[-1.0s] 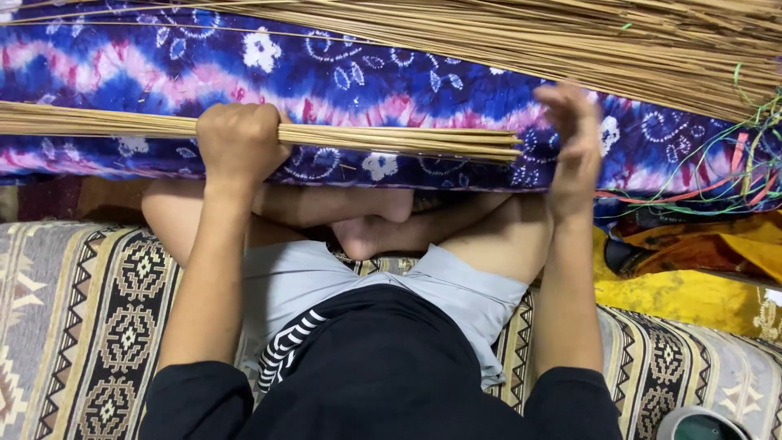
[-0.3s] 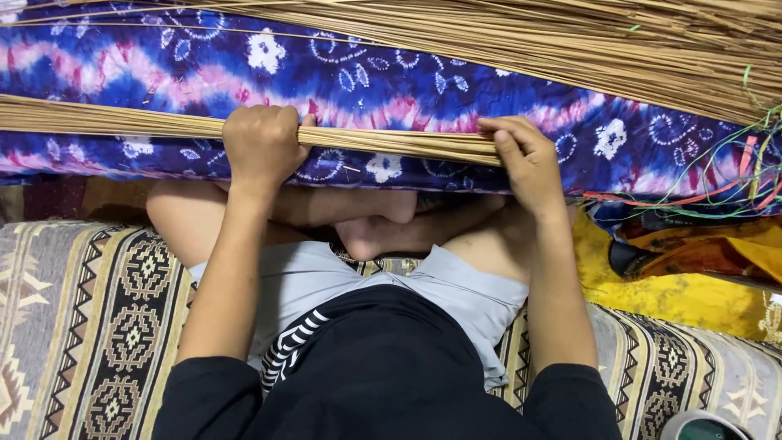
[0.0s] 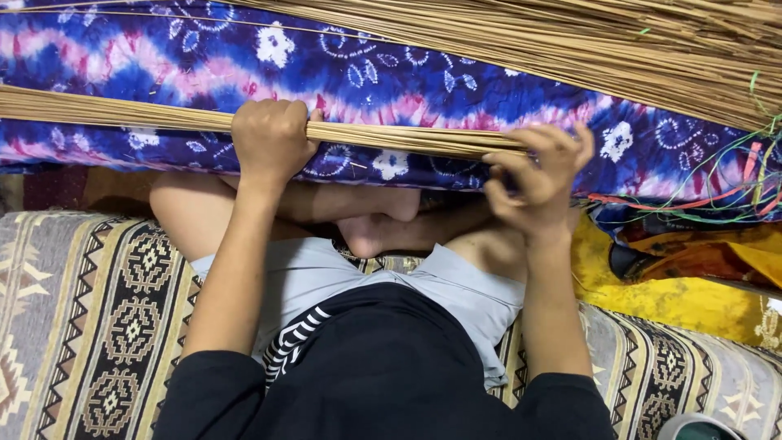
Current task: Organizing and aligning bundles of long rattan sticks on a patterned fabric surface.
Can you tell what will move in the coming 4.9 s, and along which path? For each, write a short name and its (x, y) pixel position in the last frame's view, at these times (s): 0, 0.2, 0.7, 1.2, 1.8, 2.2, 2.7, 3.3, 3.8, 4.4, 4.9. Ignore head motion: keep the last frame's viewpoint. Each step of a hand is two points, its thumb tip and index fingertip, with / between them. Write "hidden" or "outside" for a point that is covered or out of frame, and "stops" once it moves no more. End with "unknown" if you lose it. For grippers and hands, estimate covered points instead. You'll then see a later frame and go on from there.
small bundle of rattan sticks: (266, 125) (267, 124) (270, 124) (270, 124) (269, 129) (249, 130) (248, 135) (251, 124) (256, 137) (256, 138) (249, 129)
left hand: (321, 105)/(294, 127) (321, 104)/(294, 128) (323, 105)/(296, 127) (320, 104)/(296, 127) (308, 111)/(297, 133) (283, 120)/(266, 134) (274, 113)/(259, 137) (266, 100)/(251, 120) (254, 126)/(237, 141) (260, 117)/(246, 141) (287, 104)/(265, 132)
right hand: (487, 166)/(484, 156) (460, 166)/(456, 152) (451, 158)/(462, 158) (459, 202)/(473, 194) (500, 155)/(512, 152) (492, 150)/(498, 124) (551, 112)/(509, 94) (474, 172)/(487, 151) (499, 164)/(495, 143) (603, 111)/(565, 69) (497, 150)/(511, 148)

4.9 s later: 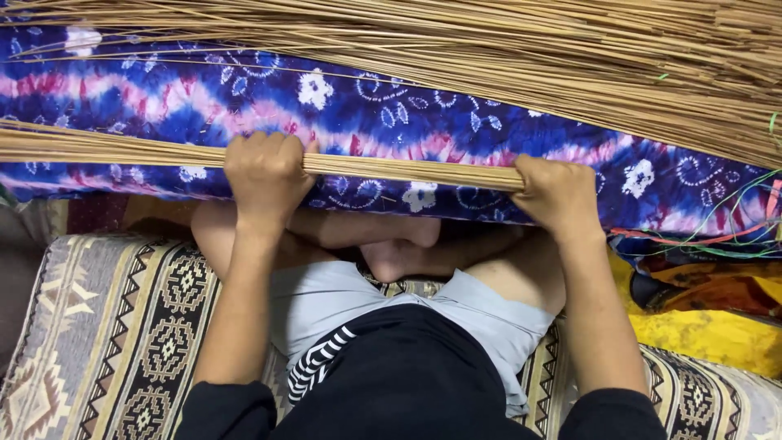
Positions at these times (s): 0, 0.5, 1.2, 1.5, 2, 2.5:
small bundle of rattan sticks: (276, 160) (280, 159) (284, 162) (286, 160) (284, 150) (283, 142)
left hand: (312, 138)/(291, 163) (310, 157)/(297, 161) (348, 173)/(305, 163) (349, 173)/(307, 162) (353, 161)/(306, 150) (347, 153)/(311, 130)
right hand: (514, 180)/(527, 179) (527, 173)/(526, 174) (533, 182)/(540, 186) (519, 197)/(528, 171) (514, 177)/(541, 157) (507, 170)/(523, 138)

